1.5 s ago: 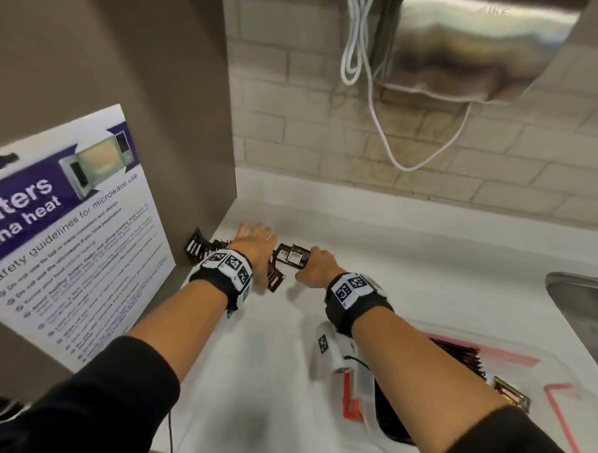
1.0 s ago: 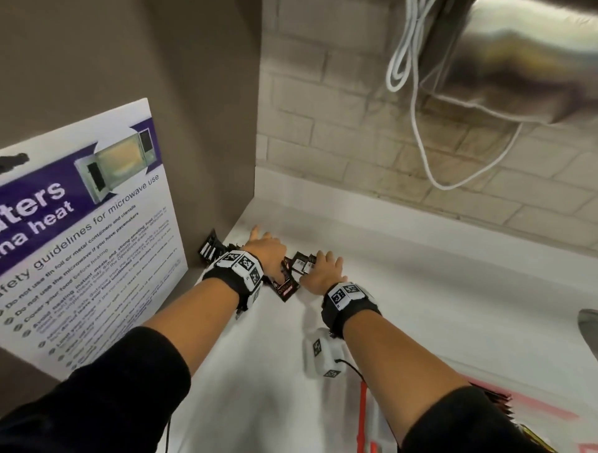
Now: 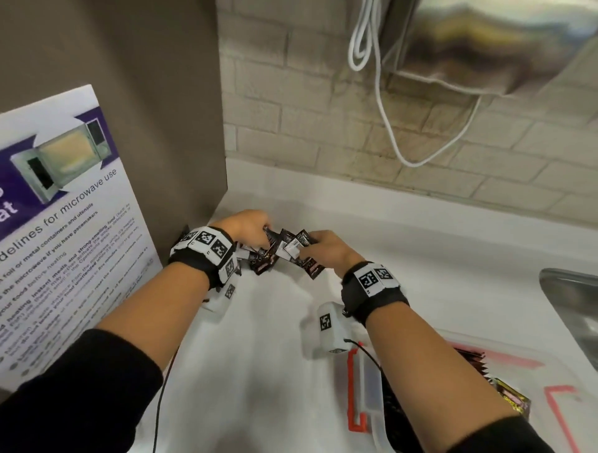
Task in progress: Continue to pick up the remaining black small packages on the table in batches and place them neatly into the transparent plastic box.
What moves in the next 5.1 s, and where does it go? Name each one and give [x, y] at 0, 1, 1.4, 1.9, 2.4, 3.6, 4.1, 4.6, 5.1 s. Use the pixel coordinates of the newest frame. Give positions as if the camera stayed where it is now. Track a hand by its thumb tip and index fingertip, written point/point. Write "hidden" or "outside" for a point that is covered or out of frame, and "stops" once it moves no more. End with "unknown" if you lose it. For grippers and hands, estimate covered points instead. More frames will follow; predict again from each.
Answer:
bunch of black packets: [290, 248] [413, 264] [502, 285] [512, 291] [538, 336] [526, 398] [510, 430] [501, 439] [495, 444]
left hand: [267, 245]/[269, 237] [467, 225]/[437, 228] [545, 318]/[536, 299] [552, 299]/[552, 311] [563, 377]/[589, 373] [529, 440]/[538, 390] outside/[507, 413] outside/[491, 432] outside/[497, 441]
right hand: [301, 256]/[299, 253] [412, 281]/[406, 260] [488, 311]/[470, 283] [534, 355]/[550, 303] [510, 371]/[554, 300] outside/[513, 440] [513, 450]/[510, 438] [519, 446]/[508, 430] [522, 427]/[515, 425]

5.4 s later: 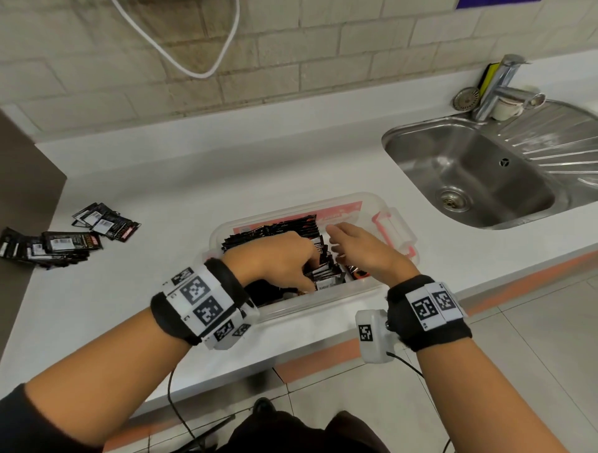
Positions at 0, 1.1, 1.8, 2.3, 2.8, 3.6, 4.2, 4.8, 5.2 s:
bunch of black packets: [107, 222] [107, 222] [107, 222] [107, 222] [107, 222] [107, 222] [107, 223] [115, 225] [120, 223]
left hand: [316, 284]/[314, 269] [309, 287]/[315, 253] [313, 284]/[311, 248] [311, 288]/[304, 240] [269, 235]/[265, 208] [31, 224]/[36, 211] [72, 207]/[73, 199] [91, 210]/[103, 207] [94, 215]/[110, 208]
right hand: [326, 224]/[324, 229] [315, 218]/[307, 239] [306, 215]/[305, 221] [309, 212]/[312, 215] [305, 191]/[318, 191] [79, 214]/[109, 197] [113, 223]/[130, 210] [110, 227]/[120, 212] [119, 228]/[121, 214]

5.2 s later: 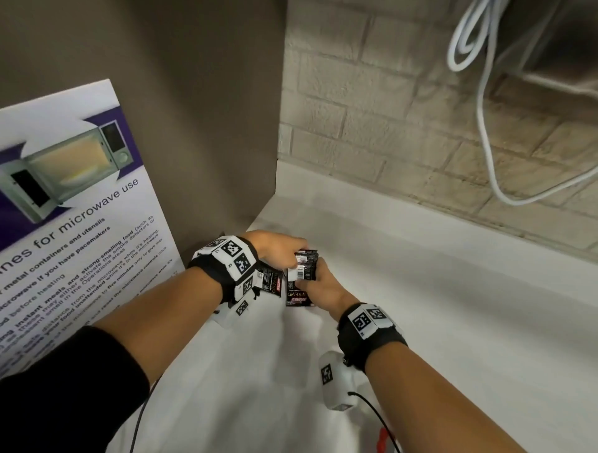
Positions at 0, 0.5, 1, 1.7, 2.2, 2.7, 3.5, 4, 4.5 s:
bunch of black packets: [301, 277] [314, 265] [364, 252] [471, 334] [592, 423] outside outside outside outside
bunch of black packets: [270, 280] [270, 280] [263, 285] [340, 284] [566, 435] outside outside outside outside
left hand: [289, 263]/[302, 259] [294, 246]/[309, 248] [270, 283]/[263, 271] [361, 270]/[357, 262] [570, 391]/outside outside outside outside/[509, 447] outside/[501, 434]
right hand: [297, 284]/[304, 266] [312, 271]/[304, 258] [361, 259]/[353, 239] [464, 347]/[458, 310] [578, 431]/[594, 406] outside outside outside outside

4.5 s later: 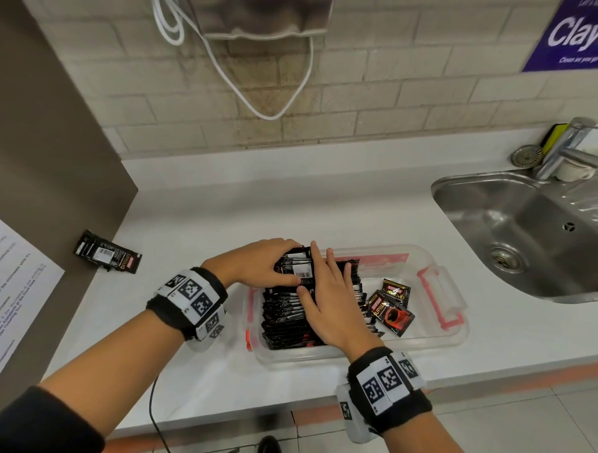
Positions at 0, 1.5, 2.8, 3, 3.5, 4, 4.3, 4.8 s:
bunch of black packets: [298, 267] [241, 257] stops
bunch of black packets: [107, 253] [103, 252] [132, 224] [127, 213] [145, 180] [236, 199] [281, 247] [285, 271]
left hand: [301, 279]/[304, 249] [125, 257]/[96, 271] [144, 227]/[132, 215] [149, 215]/[142, 201] [171, 190]/[176, 173] [264, 213]/[268, 204] [300, 278]/[298, 244] [295, 291]/[287, 261]
right hand: [300, 282]/[317, 241] [122, 269]/[121, 257] [134, 261]/[144, 223] [127, 248]/[141, 220] [145, 220]/[153, 189] [240, 221]/[258, 146] [290, 254]/[293, 227] [301, 272]/[307, 253]

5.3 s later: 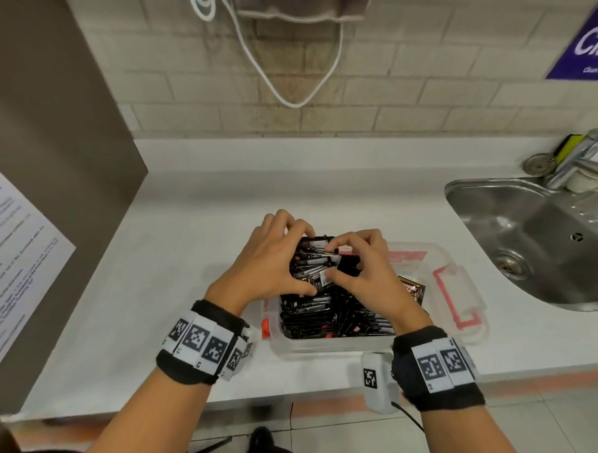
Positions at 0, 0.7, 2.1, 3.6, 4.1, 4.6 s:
bunch of black packets: [315, 262] [316, 262] [232, 254] stops
transparent plastic box with red clips: [372, 301] [372, 301] [289, 277] stops
black and red coffee packets: [411, 291] [411, 291] [411, 291] hidden [346, 284] [353, 274]
left hand: [319, 292]/[315, 234] [325, 297]/[315, 225] [248, 155]/[239, 147] unknown
right hand: [324, 271]/[326, 248] [320, 283]/[328, 226] [376, 255]/[375, 234] [383, 253]/[376, 234] stops

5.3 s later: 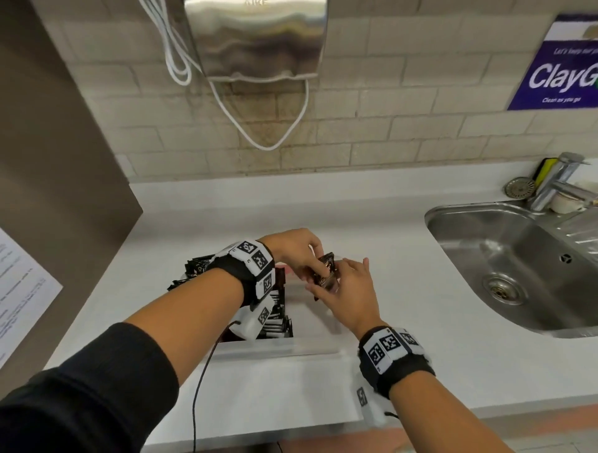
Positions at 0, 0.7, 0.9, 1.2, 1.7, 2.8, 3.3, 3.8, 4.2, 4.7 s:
bunch of black packets: [185, 276] [185, 276] [185, 276] [185, 276] [185, 276] [185, 276] [185, 276] [191, 301] [193, 304] [201, 303]
black and red coffee packets: [324, 274] [326, 278] [324, 275] [321, 276] [320, 278] [318, 277] [311, 278] [303, 279] stops
left hand: [328, 275]/[320, 266] [323, 272]/[320, 264] [314, 266]/[318, 260] [311, 263]/[312, 259] [311, 263]/[316, 259] [321, 255]/[323, 252] [200, 261]/[205, 254] [180, 309]/[180, 291] [181, 307]/[184, 290] [191, 303]/[194, 286]
right hand: [307, 282]/[325, 271] [310, 298]/[317, 293] [309, 298]/[314, 286] [311, 299]/[314, 285] [311, 301]/[316, 293] [311, 301]/[318, 304] [262, 279]/[261, 279] [205, 301]/[204, 281] [205, 302]/[207, 283] [213, 301]/[222, 289]

